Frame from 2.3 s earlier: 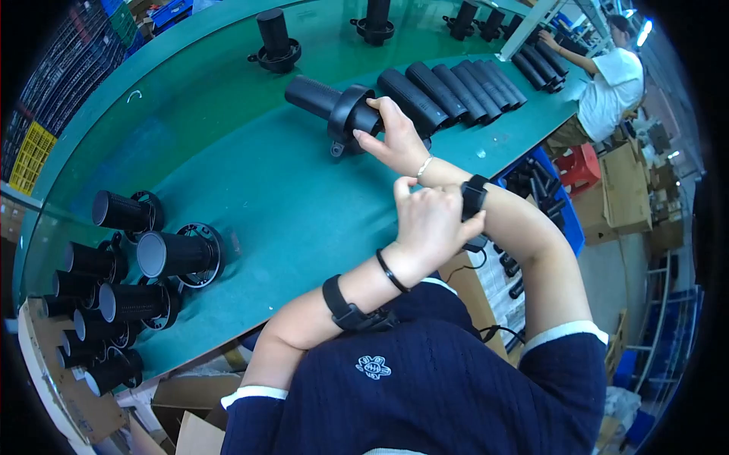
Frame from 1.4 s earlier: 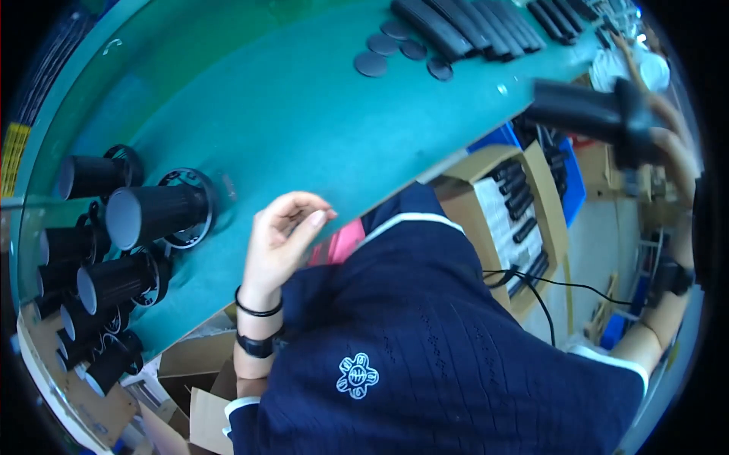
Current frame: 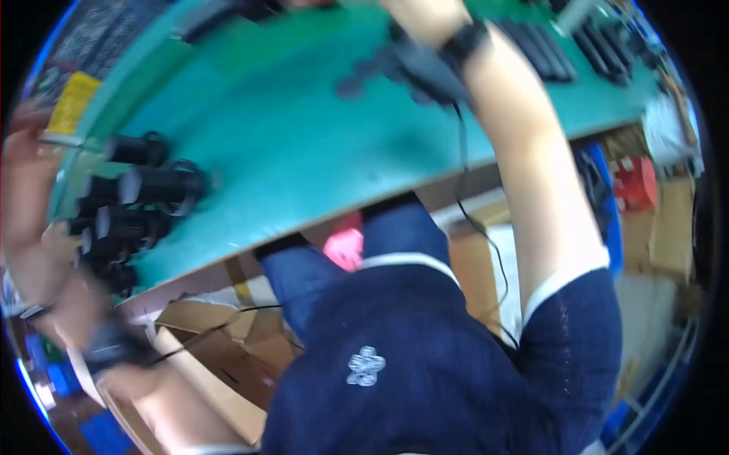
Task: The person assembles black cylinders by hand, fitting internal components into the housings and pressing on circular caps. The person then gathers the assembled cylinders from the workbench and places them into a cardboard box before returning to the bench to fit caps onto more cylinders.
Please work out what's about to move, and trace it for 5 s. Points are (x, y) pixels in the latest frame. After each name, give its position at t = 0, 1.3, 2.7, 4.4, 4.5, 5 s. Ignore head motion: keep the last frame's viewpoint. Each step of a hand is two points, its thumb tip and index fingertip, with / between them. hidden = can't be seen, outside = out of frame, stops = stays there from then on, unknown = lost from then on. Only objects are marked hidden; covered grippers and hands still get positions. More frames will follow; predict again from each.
black cylinder with ring mount: (233, 11) (299, 127) (300, 117) (303, 105) (308, 104) (299, 111)
left hand: (104, 91)/(115, 72) (308, 135)/(267, 120) (263, 93)/(289, 93) (285, 84)/(310, 102) (281, 84)/(301, 98) (282, 104)/(301, 104)
right hand: outside (341, 166)/(346, 120) (325, 138)/(313, 100) (324, 104)/(320, 85) (329, 88)/(326, 81) (319, 110)/(326, 90)

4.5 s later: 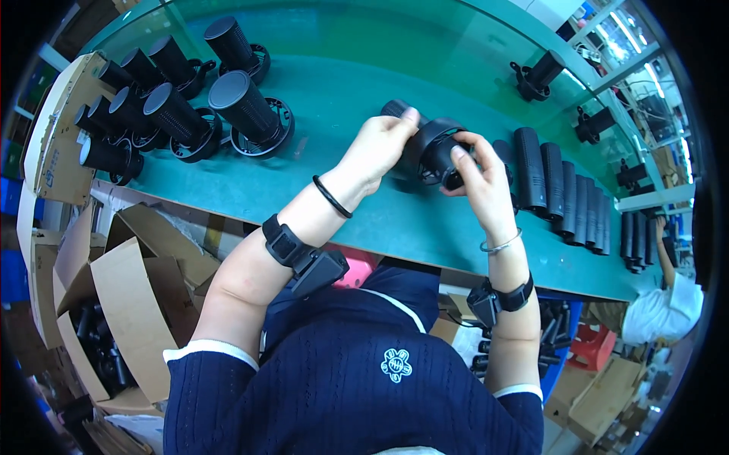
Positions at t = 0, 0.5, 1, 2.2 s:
black cylinder with ring mount: (426, 146) (413, 145) (410, 146) (413, 139)
left hand: (422, 114)/(420, 133) (397, 124)/(409, 134) (403, 125)/(400, 137) (394, 123)/(398, 134)
right hand: (457, 149)/(452, 137) (442, 164)/(454, 149) (422, 187)/(438, 146) (450, 142)/(437, 149)

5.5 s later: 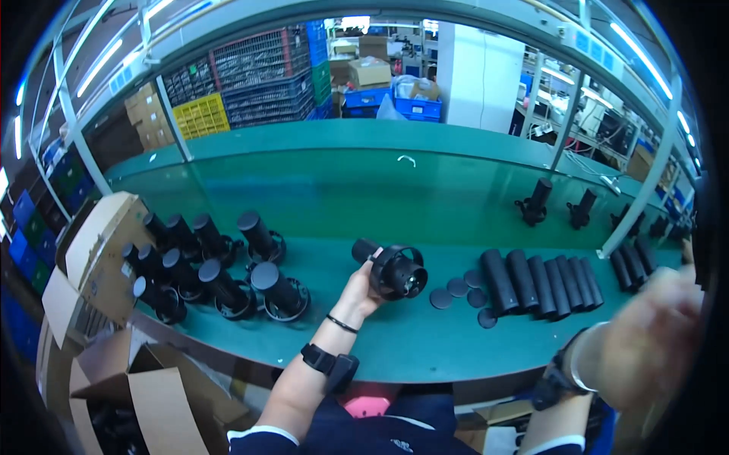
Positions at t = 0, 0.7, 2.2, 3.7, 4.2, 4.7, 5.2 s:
black cylinder with ring mount: (390, 268) (386, 298) (302, 243) (323, 241) stops
black cylindrical tube: (499, 281) (499, 281) (499, 281) (499, 281) (455, 293) (425, 298) (403, 296)
left hand: (369, 256)/(393, 256) (375, 278)/(384, 296) (328, 243)/(292, 233) (360, 358)/(363, 352) (428, 308)/(423, 286) (445, 317)/(429, 282) (383, 291)/(396, 273)
right hand: (616, 321)/(638, 310) (402, 319)/(412, 298) (484, 371)/(514, 384) (492, 323)/(502, 313) (462, 332)/(480, 299) (427, 341)/(443, 310) (441, 326)/(447, 301)

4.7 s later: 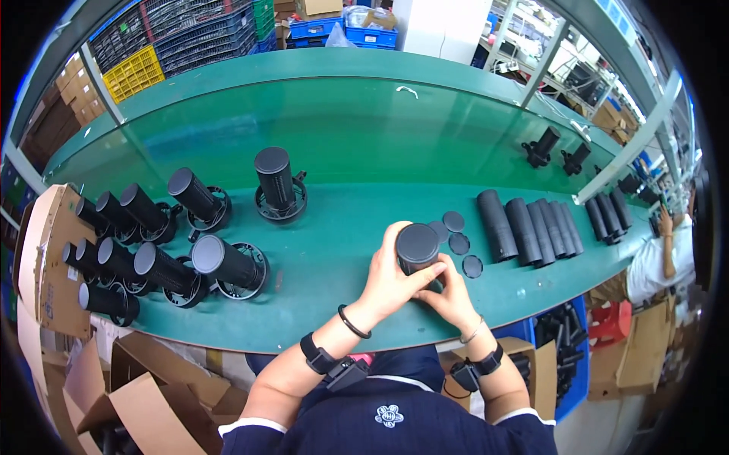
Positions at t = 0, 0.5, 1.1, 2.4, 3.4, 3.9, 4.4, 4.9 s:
black cylindrical tube: (418, 250) (394, 251) (448, 136) (478, 135) stops
black cylindrical tube: (497, 225) (497, 225) (497, 225) (377, 260) (411, 129) (411, 121) stops
black cylindrical tube: (523, 231) (523, 231) (523, 231) (523, 231) (523, 231) (513, 215) (335, 124) (335, 140)
left hand: (441, 270)/(418, 228) (365, 245)/(375, 218) (358, 239)/(365, 229) (382, 282)/(385, 230) (357, 239)/(356, 222) (372, 254)/(373, 237) stops
right hand: (414, 293)/(429, 256) (428, 274)/(437, 249) (446, 157)/(462, 140) (391, 293)/(403, 254) (398, 157)/(412, 144) (517, 245)/(526, 207) (337, 146)/(348, 125) (537, 242)/(548, 220)

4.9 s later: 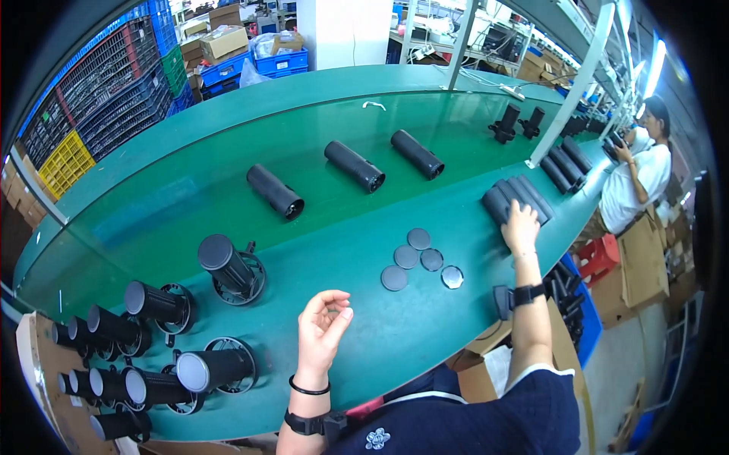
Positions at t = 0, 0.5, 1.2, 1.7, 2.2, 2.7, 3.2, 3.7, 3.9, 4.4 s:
black cylindrical tube: (275, 191) (275, 191) (275, 191) (296, 176) (311, 178) stops
black cylindrical tube: (499, 208) (397, 186) (210, 217) (238, 215) stops
black cylindrical tube: (511, 196) (511, 196) (511, 196) (511, 196) (502, 226) (277, 167) (193, 217) (204, 218) stops
black cylindrical tube: (526, 197) (526, 197) (526, 197) (526, 197) (526, 197) (526, 197) (526, 197) (526, 197) (526, 197) (506, 190)
left hand: (350, 311)/(346, 295) (366, 314)/(361, 300) (305, 424)/(304, 395) (286, 448)/(283, 421) (293, 435)/(286, 411) (288, 420)/(283, 412) (270, 414)/(265, 408) (264, 414)/(260, 407) (262, 414)/(257, 408) (267, 410)/(262, 401)
right hand: (507, 225)/(510, 199) (432, 213)/(425, 165) (236, 216)/(235, 197) (312, 189)/(308, 160) (497, 238)/(509, 198) (304, 168)/(284, 140) (200, 238)/(192, 214) (331, 155)/(330, 145) (493, 186)/(496, 175) (515, 205)/(519, 183)

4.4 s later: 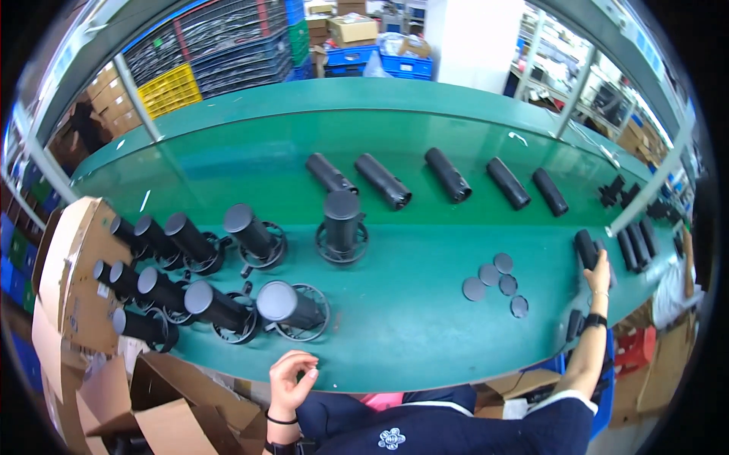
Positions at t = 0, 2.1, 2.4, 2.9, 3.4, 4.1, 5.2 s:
black cylindrical tube: (588, 251) hidden hidden hidden hidden (347, 187) (347, 187)
black cylinder with ring mount: hidden hidden outside outside outside (402, 341) (422, 307)
left hand: (315, 370)/(314, 360) outside outside outside outside (399, 387)/(404, 387) (405, 316)/(406, 313)

